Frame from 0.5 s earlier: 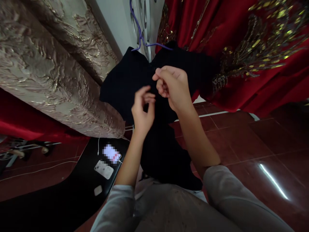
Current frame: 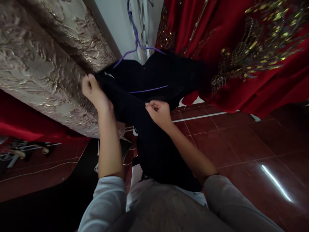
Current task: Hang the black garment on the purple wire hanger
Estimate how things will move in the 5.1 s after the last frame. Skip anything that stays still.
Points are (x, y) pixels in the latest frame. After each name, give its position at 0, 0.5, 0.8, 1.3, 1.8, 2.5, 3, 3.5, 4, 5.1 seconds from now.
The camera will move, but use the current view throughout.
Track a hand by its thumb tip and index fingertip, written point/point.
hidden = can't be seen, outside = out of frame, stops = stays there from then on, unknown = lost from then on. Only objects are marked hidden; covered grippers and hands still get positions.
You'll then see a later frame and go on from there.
black garment: (152, 122) (157, 110) (156, 133) (159, 146) (154, 137) (154, 118) (155, 111) (155, 106) (154, 107) (147, 101)
purple wire hanger: (139, 46) (139, 46) (139, 46) (139, 46) (139, 46) (139, 46) (136, 44) (138, 48) (102, 63) (160, 73)
left hand: (96, 77)/(101, 80) (116, 104)/(117, 107) (132, 109)/(131, 110) (149, 120)/(153, 117) (122, 122)/(120, 122) (110, 81)/(115, 71) (105, 73)/(106, 69) (110, 80)/(109, 76) (108, 77)/(108, 79) (112, 99)/(126, 98)
right hand: (146, 104)/(151, 112) (150, 118)/(151, 124) (157, 118)/(158, 124) (149, 112)/(145, 113) (153, 85)/(151, 89) (188, 74)/(194, 53) unknown

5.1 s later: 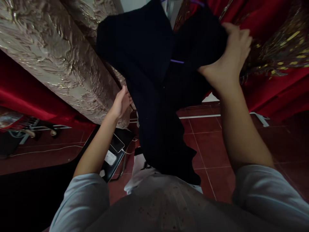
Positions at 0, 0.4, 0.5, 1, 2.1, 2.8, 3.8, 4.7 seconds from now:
black garment: (159, 90) (159, 98) (159, 100) (159, 103) (162, 105) (159, 104) (159, 97) (157, 105)
purple wire hanger: (178, 61) (173, 17) (177, 23) (174, 21) (176, 21) (173, 32) stops
left hand: (124, 84)/(138, 86) (131, 92)/(127, 81) (132, 95)/(126, 83) (139, 102)/(132, 90) (138, 104)/(134, 100) (141, 114)/(138, 109) (167, 112)/(169, 112) (116, 55)/(117, 57)
right hand: (198, 64)/(222, 27) (202, 77)/(217, 35) (202, 81)/(218, 41) (200, 77)/(214, 42) (207, 85)/(219, 37) (163, 114)/(164, 122) (185, 35)/(172, 66) (162, 92)/(165, 100)

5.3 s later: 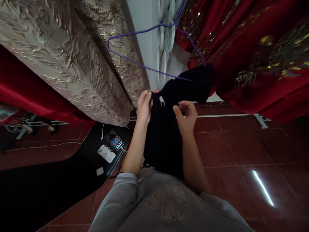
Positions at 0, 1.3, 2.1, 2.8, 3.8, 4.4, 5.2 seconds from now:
black garment: (164, 126) (160, 124) (172, 105) (177, 102) (163, 132) (167, 103) (172, 97)
purple wire hanger: (174, 27) (182, 26) (176, 24) (184, 9) (133, 93) (168, 12) (167, 24)
left hand: (152, 91)/(152, 94) (141, 60)/(140, 50) (147, 53)/(150, 29) (138, 53)/(142, 37) (136, 102)/(136, 104) (159, 99)/(162, 84) (169, 101)/(172, 92)
right hand: (174, 106)/(178, 105) (175, 77)/(178, 83) unknown

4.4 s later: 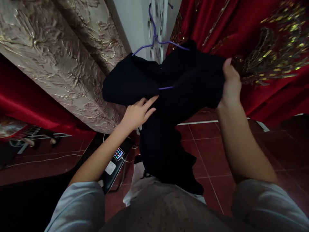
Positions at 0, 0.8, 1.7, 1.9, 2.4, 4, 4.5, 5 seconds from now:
black garment: (162, 113) (165, 108) (157, 106) (157, 106) (155, 103) stops
purple wire hanger: (155, 43) (141, 62) stops
left hand: (154, 110)/(156, 96) (161, 111)/(163, 103) (160, 117)/(161, 117) (156, 125)/(156, 122) (116, 151)/(109, 152) (114, 151)/(111, 152) unknown
right hand: (224, 56)/(215, 61) (174, 108)/(170, 114) (168, 78)/(166, 87) (173, 68)/(166, 79) (167, 139)/(165, 140) (169, 138)/(167, 138) stops

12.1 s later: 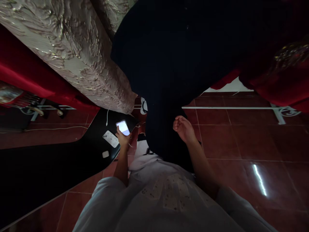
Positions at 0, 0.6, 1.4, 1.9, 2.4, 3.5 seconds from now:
left hand: (131, 133)/(117, 127) (132, 133)/(119, 127) (128, 130)/(116, 128) (126, 130)/(116, 129) (126, 130)/(118, 129) (122, 129)/(119, 129)

